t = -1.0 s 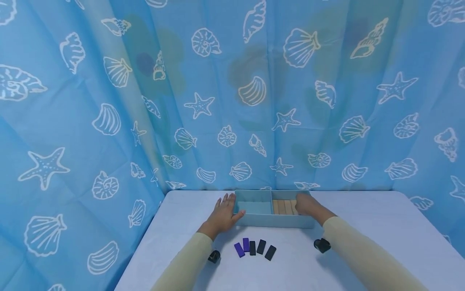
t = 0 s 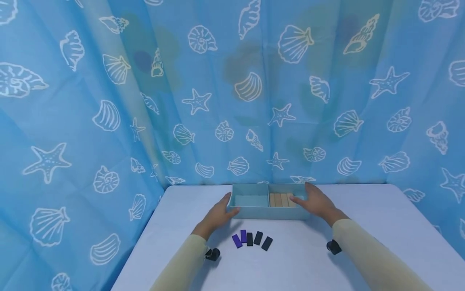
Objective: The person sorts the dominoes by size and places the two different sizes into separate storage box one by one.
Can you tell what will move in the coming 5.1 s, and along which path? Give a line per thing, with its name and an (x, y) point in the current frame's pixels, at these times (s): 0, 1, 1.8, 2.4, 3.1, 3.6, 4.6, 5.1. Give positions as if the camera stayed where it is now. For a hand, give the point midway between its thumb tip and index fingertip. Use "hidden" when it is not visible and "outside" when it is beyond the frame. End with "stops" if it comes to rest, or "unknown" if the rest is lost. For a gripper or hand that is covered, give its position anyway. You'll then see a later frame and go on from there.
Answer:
purple domino: (237, 241) (237, 241) (237, 240) (240, 242) (237, 232) (237, 219) (241, 198) (246, 191)
left hand: (238, 197) (237, 230) (241, 237) (245, 238) (242, 225) (241, 213) (244, 193) (249, 186)

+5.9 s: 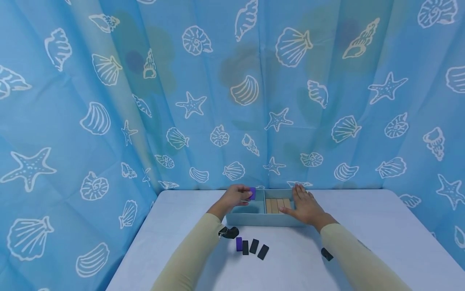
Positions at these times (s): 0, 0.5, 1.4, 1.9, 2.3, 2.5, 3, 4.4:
purple domino: (252, 193) (256, 197) (258, 206) stops
left hand: (255, 190) (258, 194) (259, 201) (259, 204) (260, 203) (259, 202) (258, 201) (255, 195)

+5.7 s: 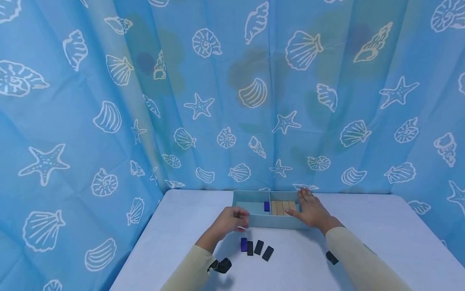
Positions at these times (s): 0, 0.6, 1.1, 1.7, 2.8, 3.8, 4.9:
purple domino: (243, 244) (243, 244) (243, 244) (244, 244) (245, 244) (247, 231) (250, 209)
left hand: (252, 215) (247, 229) (245, 235) (247, 240) (248, 240) (249, 225) (252, 205)

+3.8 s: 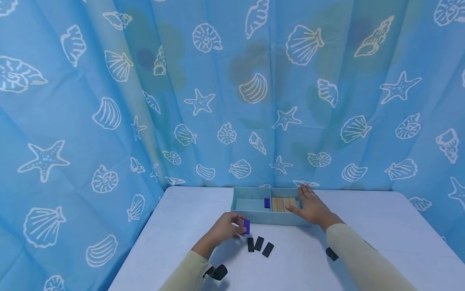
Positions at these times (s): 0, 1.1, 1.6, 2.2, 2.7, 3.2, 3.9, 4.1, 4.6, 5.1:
purple domino: (247, 227) (250, 206) (252, 200) (255, 197) (258, 196) (260, 198) (259, 203) stops
left hand: (250, 222) (253, 202) (254, 197) (257, 193) (260, 193) (260, 196) (258, 192) (259, 193) (258, 197) (259, 197)

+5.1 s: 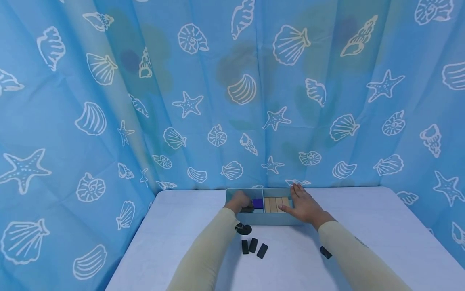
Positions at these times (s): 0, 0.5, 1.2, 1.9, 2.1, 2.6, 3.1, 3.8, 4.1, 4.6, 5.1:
left hand: (252, 198) (253, 196) (255, 198) (254, 202) (253, 205) (250, 214) (247, 224) (246, 237) (246, 239) stops

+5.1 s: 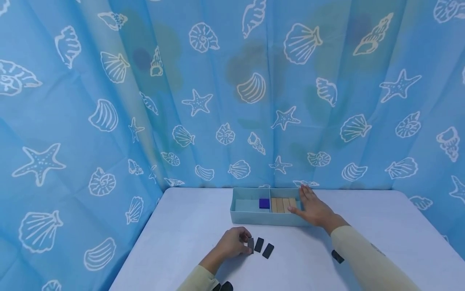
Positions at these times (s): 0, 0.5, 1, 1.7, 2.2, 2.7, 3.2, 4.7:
black domino: (251, 245) (251, 245) (251, 244) (250, 233) (245, 215) (248, 206) (252, 198) (255, 201)
left hand: (255, 240) (255, 239) (255, 237) (253, 225) (248, 209) (250, 201) (254, 193) (256, 197)

